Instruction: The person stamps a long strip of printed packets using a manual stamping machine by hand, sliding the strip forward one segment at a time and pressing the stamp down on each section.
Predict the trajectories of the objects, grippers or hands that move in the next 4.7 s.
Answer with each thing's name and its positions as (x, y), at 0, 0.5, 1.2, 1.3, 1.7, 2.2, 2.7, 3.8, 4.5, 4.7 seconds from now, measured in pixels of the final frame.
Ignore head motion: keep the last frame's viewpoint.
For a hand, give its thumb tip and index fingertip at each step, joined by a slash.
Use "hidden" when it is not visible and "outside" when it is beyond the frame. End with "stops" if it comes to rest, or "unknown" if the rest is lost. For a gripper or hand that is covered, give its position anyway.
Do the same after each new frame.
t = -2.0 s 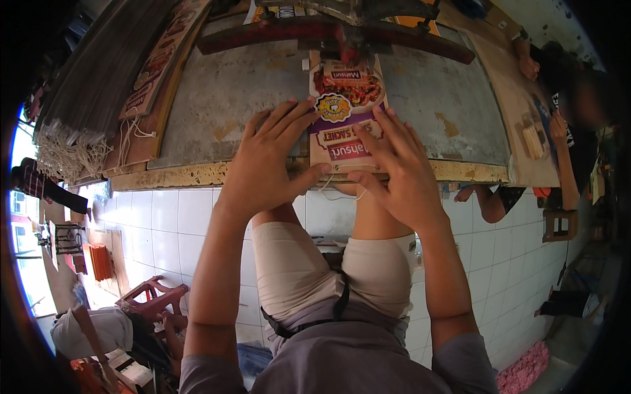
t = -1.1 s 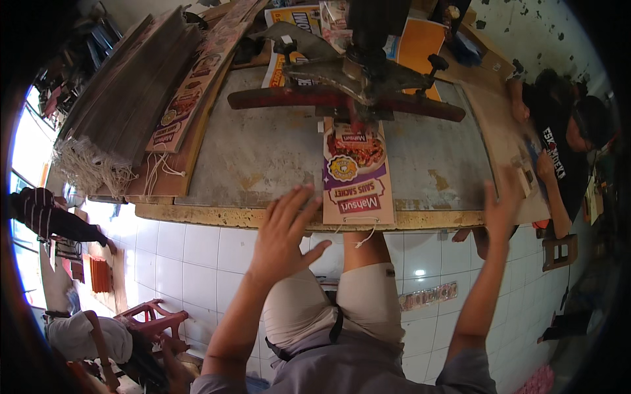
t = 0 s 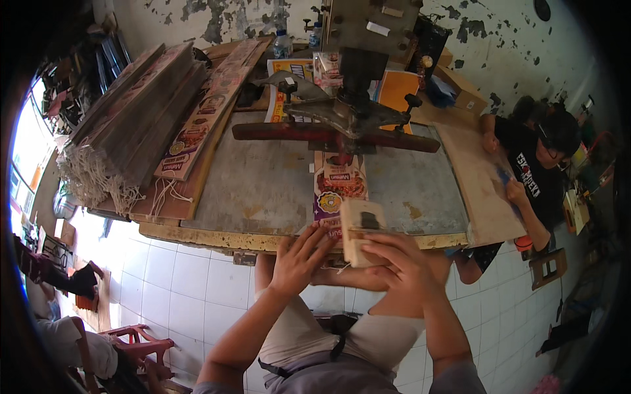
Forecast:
small wooden block: (363, 231) (341, 179) (337, 185) (338, 185) (338, 187) (338, 186) (338, 188) (339, 186) (378, 238) (466, 216)
left hand: (323, 257)/(332, 236) (325, 258)/(332, 241) (322, 259)/(331, 242) (322, 260)/(331, 242) (324, 260)/(332, 244) (324, 259)/(332, 244) (322, 261)/(330, 243) (324, 259)/(333, 243) (290, 278)/(279, 256) (244, 266)/(221, 245)
right hand: (367, 273)/(367, 245) (346, 214)/(339, 194) (341, 207)/(337, 187) (341, 206)/(338, 186) (342, 206)/(341, 186) (344, 204)/(348, 189) (372, 188)/(369, 170) (349, 203)/(352, 188) (384, 273)/(394, 255) (462, 232)/(471, 225)

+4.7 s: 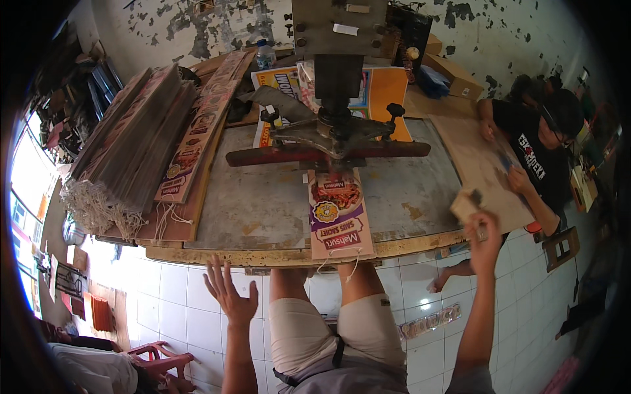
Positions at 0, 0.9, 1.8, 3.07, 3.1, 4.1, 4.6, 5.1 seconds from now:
small wooden block: (469, 210) (496, 186) stops
left hand: (251, 280)/(226, 261) (251, 266)/(220, 260) (249, 267)/(220, 260) (248, 267)/(221, 260) (248, 267)/(222, 260) (253, 266)/(226, 259) stops
right hand: (467, 226)/(476, 218) (494, 195)/(500, 192) (457, 224)/(458, 216) (444, 246)/(447, 225) (444, 246)/(448, 225) (348, 263)/(353, 240) (351, 257)/(349, 231) (354, 248)/(341, 228)

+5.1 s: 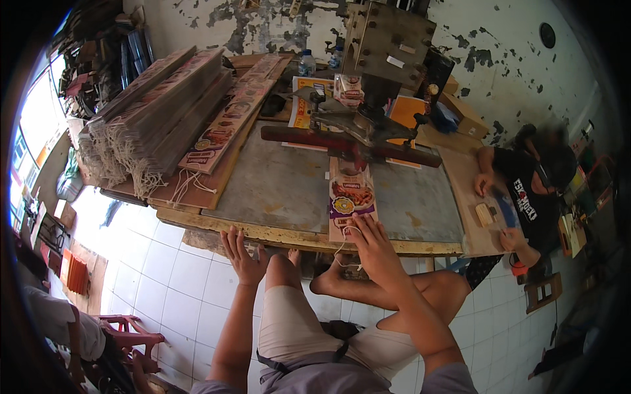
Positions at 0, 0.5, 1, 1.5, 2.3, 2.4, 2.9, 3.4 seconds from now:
long printed sachet display strip: (352, 191) (375, 195) (403, 203) (448, 300) (334, 267) (334, 269) (327, 283) (329, 282)
left hand: (258, 246)/(239, 231) (259, 246)/(240, 231) (259, 246)/(240, 231) (329, 289)/(289, 239) (224, 263)/(215, 240) (220, 264)/(206, 240) (208, 289)/(184, 257) (200, 290)/(190, 267)
right hand: (359, 245)/(351, 224) (397, 256)/(389, 240) (448, 286)/(442, 272) (565, 320)/(574, 302) (469, 247)/(464, 239) (466, 252)/(463, 241) (477, 279)/(492, 248) (476, 282)/(489, 251)

